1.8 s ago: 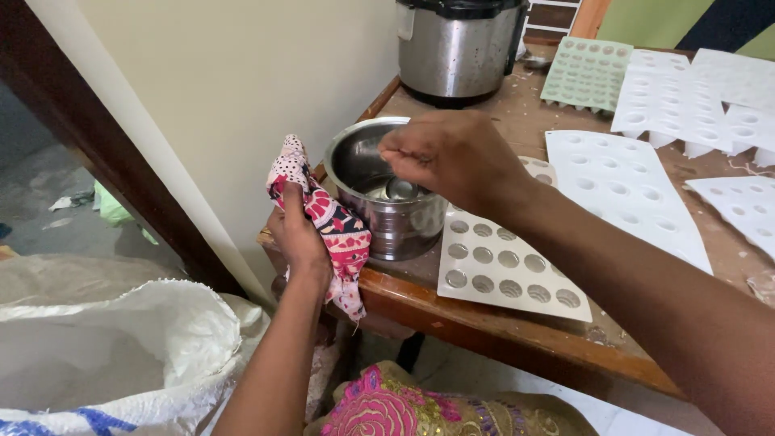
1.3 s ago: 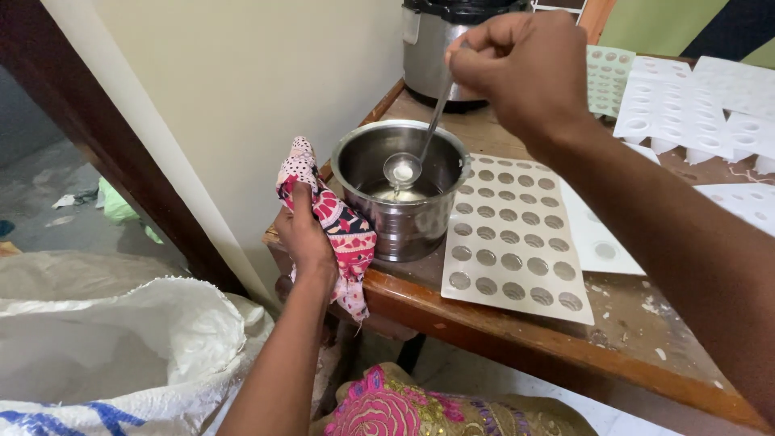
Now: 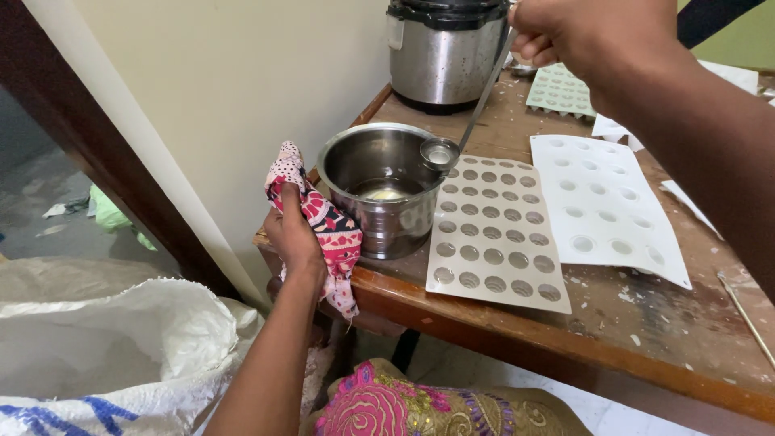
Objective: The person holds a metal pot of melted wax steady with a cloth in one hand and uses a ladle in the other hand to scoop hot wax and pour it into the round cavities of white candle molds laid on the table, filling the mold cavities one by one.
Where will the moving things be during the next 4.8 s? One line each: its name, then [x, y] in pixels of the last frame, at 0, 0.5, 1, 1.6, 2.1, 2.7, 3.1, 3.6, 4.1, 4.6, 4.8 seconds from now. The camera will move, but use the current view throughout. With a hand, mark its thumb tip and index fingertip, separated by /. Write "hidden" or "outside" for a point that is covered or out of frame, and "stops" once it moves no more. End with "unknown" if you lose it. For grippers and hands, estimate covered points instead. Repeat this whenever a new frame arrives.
small long-handled steel ladle: [470, 126] [498, 124] [520, 212] [520, 240] [515, 239] [513, 240] stops
right hand: [534, 13]/[527, 24] [571, 11]/[567, 20] [587, 120]/[585, 127] [572, 184]/[574, 177] [562, 194]/[568, 186] [554, 201]/[558, 189] [549, 205]/[553, 191] [546, 210]/[548, 200] [543, 217]/[547, 207] [542, 216]/[546, 203] [541, 213]/[545, 199]

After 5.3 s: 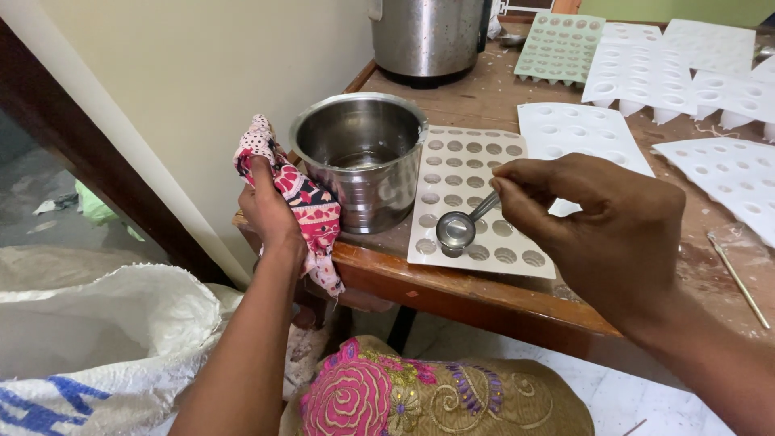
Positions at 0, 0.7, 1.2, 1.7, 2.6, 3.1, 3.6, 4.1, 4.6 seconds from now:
small long-handled steel ladle: [478, 212] [498, 200] [514, 212] [505, 218] [499, 222] [500, 224] [501, 230] [505, 253] [504, 260]
right hand: [503, 185]/[507, 179] [559, 136]/[566, 128] [569, 174]/[578, 160] [542, 206]/[548, 194] [532, 233]/[543, 221] [536, 263]/[543, 246] [544, 294]/[556, 277] [527, 365]/[532, 324] [511, 384]/[519, 346]

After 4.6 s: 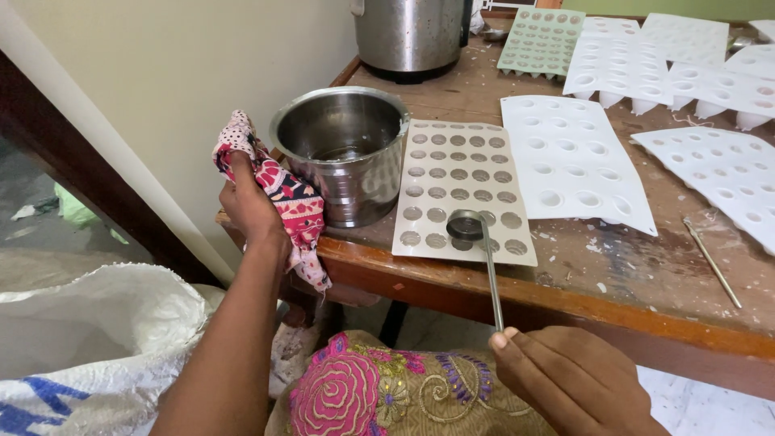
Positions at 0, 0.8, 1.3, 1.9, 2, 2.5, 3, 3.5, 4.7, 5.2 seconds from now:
small long-handled steel ladle: [488, 248] [490, 195] [380, 69] [348, 142] [349, 140] [354, 80] [369, 105] [387, 101] [456, 80] [546, 143]
left hand: [232, 154]/[261, 155] [234, 153]/[260, 153] [245, 155]/[272, 157] [248, 154]/[274, 176] [248, 153]/[274, 178] [249, 155]/[274, 178] [249, 154]/[275, 176] [248, 154]/[275, 171] [251, 151]/[278, 170] [247, 153]/[271, 163]
right hand: [497, 369]/[503, 332] [546, 281]/[555, 263] outside/[434, 7] [333, 103]/[342, 103] [333, 100]/[340, 97] [349, 10]/[360, 14] [391, 17]/[394, 25] [423, 4]/[424, 9] outside [639, 33]/[642, 45]

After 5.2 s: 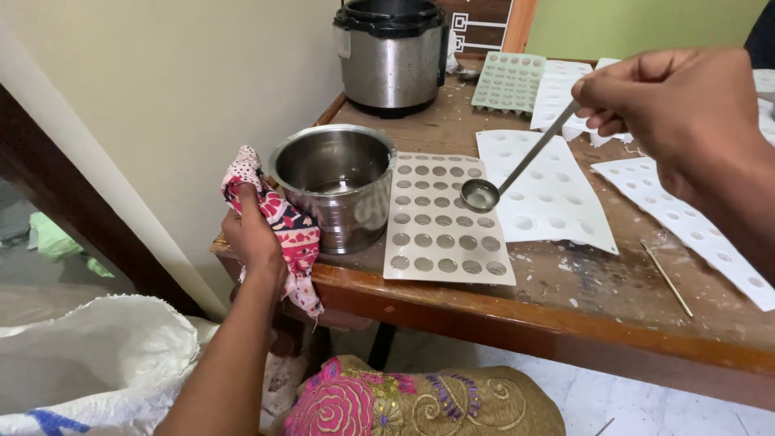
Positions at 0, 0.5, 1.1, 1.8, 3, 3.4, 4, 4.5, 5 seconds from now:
small long-handled steel ladle: [515, 174] [517, 229] [506, 228] [505, 226] [500, 229] [497, 231] [495, 234] [492, 236] [487, 239]
right hand: [584, 85]/[587, 95] [576, 178]/[580, 182] [556, 188]/[562, 181] [547, 197]/[553, 188] [529, 216]/[533, 203] [524, 223]/[528, 209] [515, 237]/[520, 226] [511, 242]/[517, 235] [507, 254]/[513, 247]

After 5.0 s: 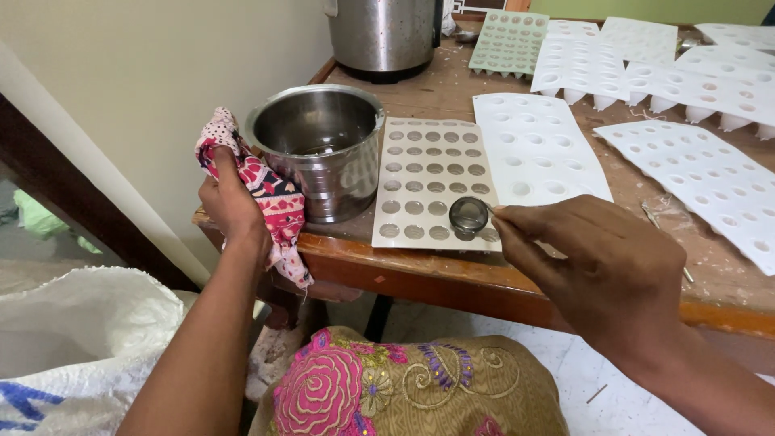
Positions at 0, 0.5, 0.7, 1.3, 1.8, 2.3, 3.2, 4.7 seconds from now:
small long-handled steel ladle: [480, 211] [476, 213] [476, 214] [473, 217] [490, 198] [491, 196] [485, 211] [318, 120]
left hand: [214, 148]/[244, 153] [215, 146]/[244, 153] [215, 146]/[244, 153] [213, 146]/[242, 152] [214, 147]/[242, 151] [214, 146]/[241, 152] [215, 149]/[243, 156] [225, 156]/[249, 182]
right hand: [500, 226]/[508, 218] [499, 232]/[506, 222] [495, 238]/[504, 230] [497, 247]/[500, 235] [525, 189]/[532, 175] [530, 188]/[535, 177] [512, 233]/[516, 218] [303, 52]/[308, 53]

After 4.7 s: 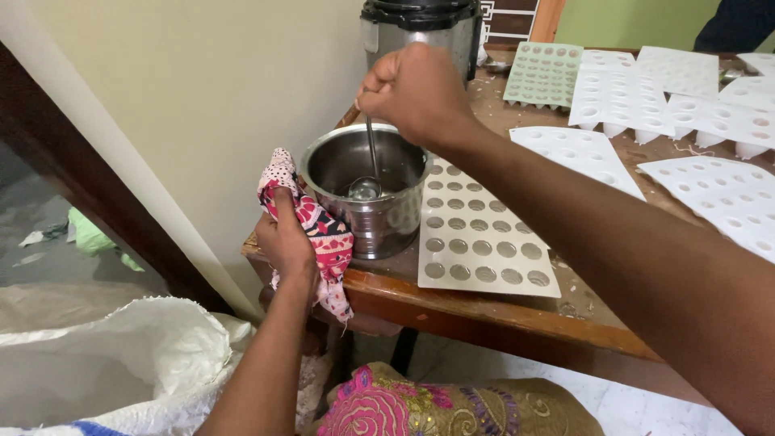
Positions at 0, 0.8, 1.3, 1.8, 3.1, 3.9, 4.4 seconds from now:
small long-handled steel ladle: [374, 160] [418, 120] [438, 125] [486, 127] [610, 242] [613, 242] [617, 242]
left hand: [278, 188]/[297, 212] [278, 186]/[294, 219] [281, 185]/[300, 211] [284, 185]/[300, 217] [283, 181]/[301, 194] [284, 177]/[300, 184] [285, 176]/[302, 187]
right hand: [365, 97]/[369, 98] [441, 12]/[451, 29] [465, 16]/[468, 27] [532, 16]/[542, 26] [666, 187]/[667, 182] [656, 201]/[658, 189] [656, 207]/[657, 192]

